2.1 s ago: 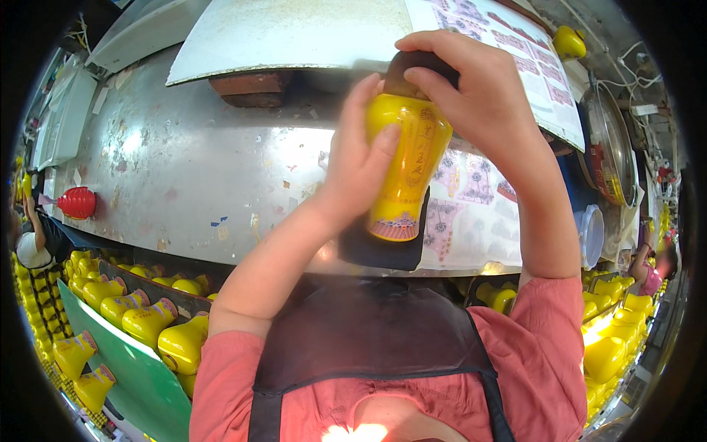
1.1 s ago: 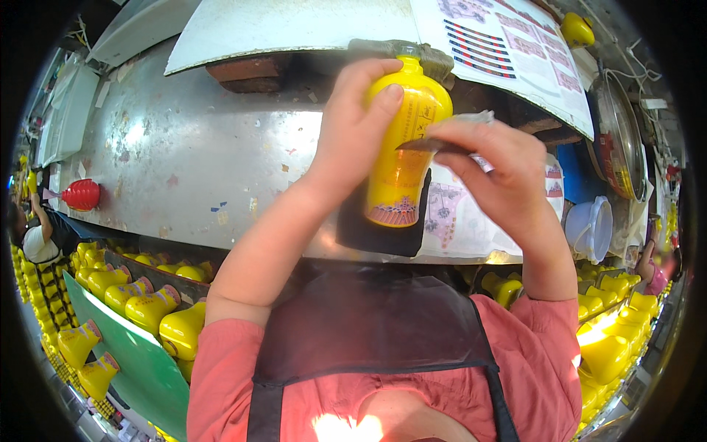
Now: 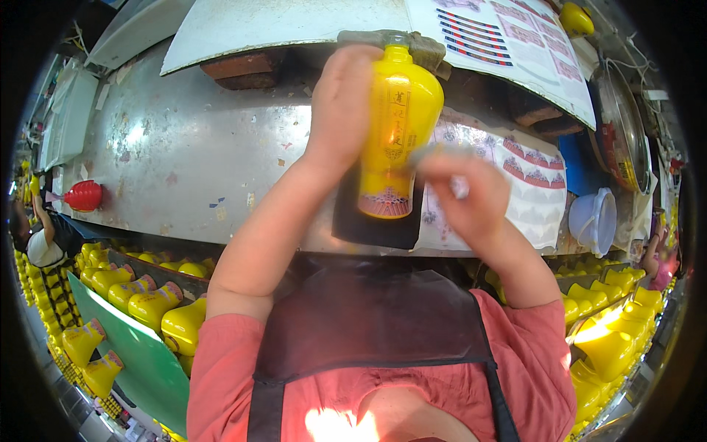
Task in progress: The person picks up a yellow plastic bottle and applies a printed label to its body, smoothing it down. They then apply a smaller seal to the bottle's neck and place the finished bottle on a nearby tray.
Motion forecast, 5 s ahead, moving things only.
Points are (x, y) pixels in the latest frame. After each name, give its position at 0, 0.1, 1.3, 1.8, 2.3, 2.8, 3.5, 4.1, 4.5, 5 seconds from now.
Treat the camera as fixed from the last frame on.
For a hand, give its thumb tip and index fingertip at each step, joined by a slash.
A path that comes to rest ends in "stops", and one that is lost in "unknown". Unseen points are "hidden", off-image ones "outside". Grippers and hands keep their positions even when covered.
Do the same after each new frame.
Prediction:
yellow vase-shaped bottle: (394, 127) (393, 127) (399, 128) (398, 126) (394, 125) (390, 123) (387, 120) (386, 120) stops
flat brown scraper: (424, 157) (449, 133) (441, 78) (410, 37) (435, 95) (451, 164) (421, 115) (443, 136) (403, 157) (474, 248)
left hand: (361, 58)/(375, 54) (363, 61)/(375, 55) (393, 106)/(383, 60) (419, 133)/(361, 56) (410, 167)/(343, 90) (377, 153)/(344, 102) (413, 167)/(334, 89) (386, 198)/(360, 126) (374, 193)/(337, 124) (381, 195)/(348, 125)
right hand: (422, 183)/(422, 165) (445, 161)/(452, 148) (441, 69)/(459, 49) (410, 31)/(404, 11) (437, 81)/(439, 50) (460, 161)/(466, 141) (434, 139)/(436, 121) (436, 150)/(446, 145) (413, 181)/(410, 171) (483, 209)/(480, 210)

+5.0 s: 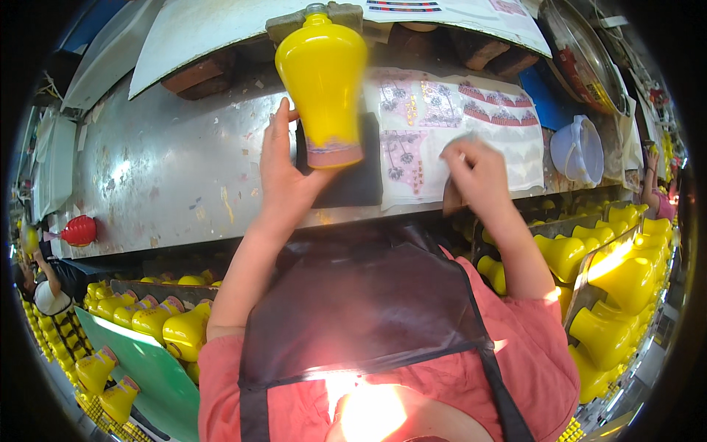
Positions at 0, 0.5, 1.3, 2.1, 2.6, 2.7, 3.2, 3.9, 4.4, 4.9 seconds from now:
flat brown scraper: (452, 196) (454, 208) (457, 242) (395, 120) (382, 109) (386, 102) (414, 133) (383, 160) (389, 160) (389, 166)
lotus flower decal label: (402, 160) (402, 160) (380, 146) (335, 85) (340, 86) (340, 83) (336, 85) stops
left hand: (341, 159)/(294, 101) (350, 155)/(302, 95) (377, 171)/(373, 143) (334, 90)/(286, 50) (336, 115)/(278, 68) (338, 113)/(283, 68) (302, 105)/(292, 60) (335, 111)/(313, 50) (338, 104)/(315, 45) (324, 106)/(319, 51)
right hand: (450, 154)/(448, 157) (436, 211)/(431, 187) (423, 168)/(380, 148) (351, 69)/(362, 67) (344, 67)/(326, 46) (341, 52)/(325, 27) (373, 72)/(370, 24) (339, 114)/(376, 48) (354, 112)/(377, 50) (343, 116)/(374, 51)

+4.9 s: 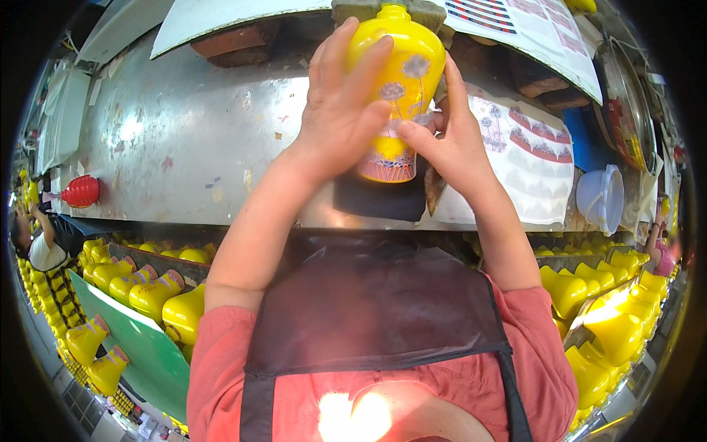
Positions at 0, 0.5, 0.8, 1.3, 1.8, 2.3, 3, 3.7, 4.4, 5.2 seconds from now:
flat brown scraper: (434, 183) (436, 185) (434, 185) (439, 170) (439, 160) (449, 140) (466, 138) (434, 179) (429, 184) (433, 179)
left hand: (380, 106)/(389, 46) (390, 117)/(392, 53) (393, 123)/(384, 48) (370, 87)/(348, 33) (389, 45)/(376, 24) (403, 94)/(359, 29) (394, 88)/(358, 32) (389, 121)/(376, 48) (390, 123)/(403, 65) (393, 123)/(394, 57)
right hand: (399, 122)/(440, 57) (409, 117)/(444, 61) (406, 124)/(442, 61) (424, 101)/(445, 48) (407, 93)/(434, 39) (425, 76)/(400, 35) (436, 58)/(431, 22) (420, 107)/(440, 54) (410, 114)/(440, 59) (412, 110)/(440, 56)

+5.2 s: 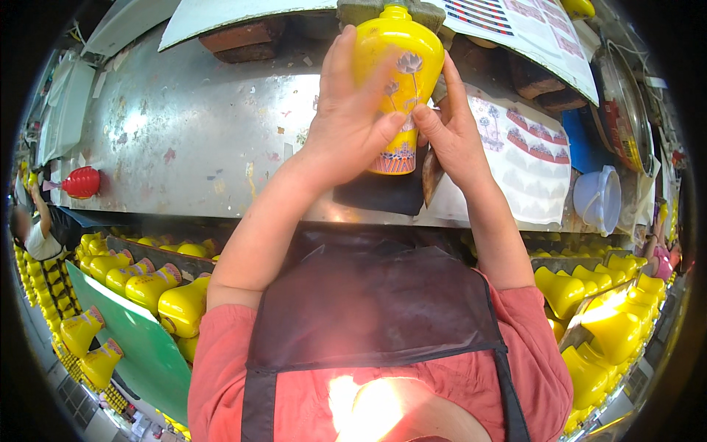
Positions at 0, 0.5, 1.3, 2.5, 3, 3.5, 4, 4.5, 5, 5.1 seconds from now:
flat brown scraper: (432, 175) (431, 180) (437, 173) (443, 120) (483, 44) (397, 72) (410, 114) (454, 178) (437, 175) (442, 174)
lotus flower decal label: (399, 87) (397, 87) (404, 89) (408, 93) (414, 94) (396, 114) (393, 91) stops
left hand: (393, 119)/(395, 55) (378, 120)/(344, 62) (368, 117)/(348, 63) (415, 125)/(366, 45) (418, 123)/(367, 40) (385, 98)/(342, 39) (364, 53)/(354, 33) (410, 119)/(356, 38) (393, 103)/(353, 39) (395, 105)/(355, 37)
right hand: (412, 107)/(440, 56) (413, 113)/(445, 60) (424, 102)/(443, 60) (423, 75)/(394, 42) (486, 7)/(469, 12) (425, 110)/(400, 99) (438, 148)/(430, 141) (428, 110)/(447, 67) (403, 121)/(445, 58) (404, 117)/(442, 54)

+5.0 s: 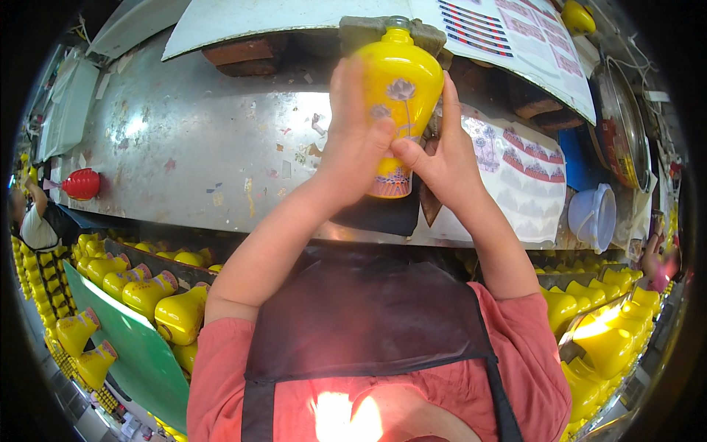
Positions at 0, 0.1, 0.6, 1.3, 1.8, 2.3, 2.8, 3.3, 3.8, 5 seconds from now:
yellow vase-shaped bottle: (394, 109) (394, 110) (397, 106) (402, 102) (394, 93) (398, 93) (393, 97) (396, 95) (393, 107) (391, 107)
flat brown scraper: (431, 197) (436, 196) (444, 180) (420, 87) (392, 96) (417, 155) (438, 77) (413, 134) (451, 118) (423, 195)
lotus flower decal label: (389, 113) (388, 112) (390, 110) (403, 109) (401, 100) (399, 92) (395, 103) (398, 98) (394, 103) (401, 110)
left hand: (390, 126)/(353, 60) (392, 127)/(355, 58) (407, 140)/(353, 56) (416, 125)/(362, 63) (416, 130)/(345, 72) (388, 127)/(365, 82) (412, 126)/(358, 78) (415, 154)/(358, 87) (385, 178)/(357, 108) (359, 129)/(341, 82)
right hand: (399, 143)/(443, 80) (401, 140)/(441, 75) (433, 112)/(433, 85) (430, 82)/(419, 55) (408, 96)/(387, 91) (434, 156)/(435, 159) (443, 84)/(445, 58) (432, 140)/(426, 145) (446, 121)/(456, 101) (409, 138)/(437, 86)

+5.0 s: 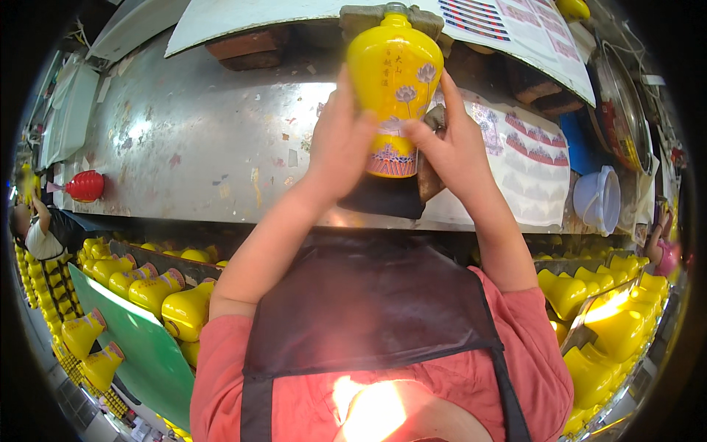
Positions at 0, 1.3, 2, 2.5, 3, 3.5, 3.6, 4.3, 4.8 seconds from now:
flat brown scraper: (430, 178) (441, 173) (455, 124) (447, 124) (454, 123) (437, 56) (400, 73) (417, 92) (424, 144)
lotus flower decal label: (404, 95) (390, 96) (405, 98) (407, 99) (406, 100) (410, 101) (399, 118) (398, 99) (400, 100)
left hand: (364, 115)/(344, 71) (395, 122)/(337, 66) (413, 135)/(345, 69) (401, 78)/(359, 33) (393, 48)/(381, 30) (379, 34)/(385, 30) (372, 29)/(384, 27) (361, 42)/(365, 30) (385, 91)/(341, 46)
right hand: (414, 122)/(437, 72) (413, 119)/(442, 63) (423, 68)/(436, 43) (423, 75)/(413, 44) (426, 80)/(413, 46) (456, 75)/(448, 53) (429, 121)/(412, 106) (439, 110)/(426, 90) (433, 143)/(433, 131)

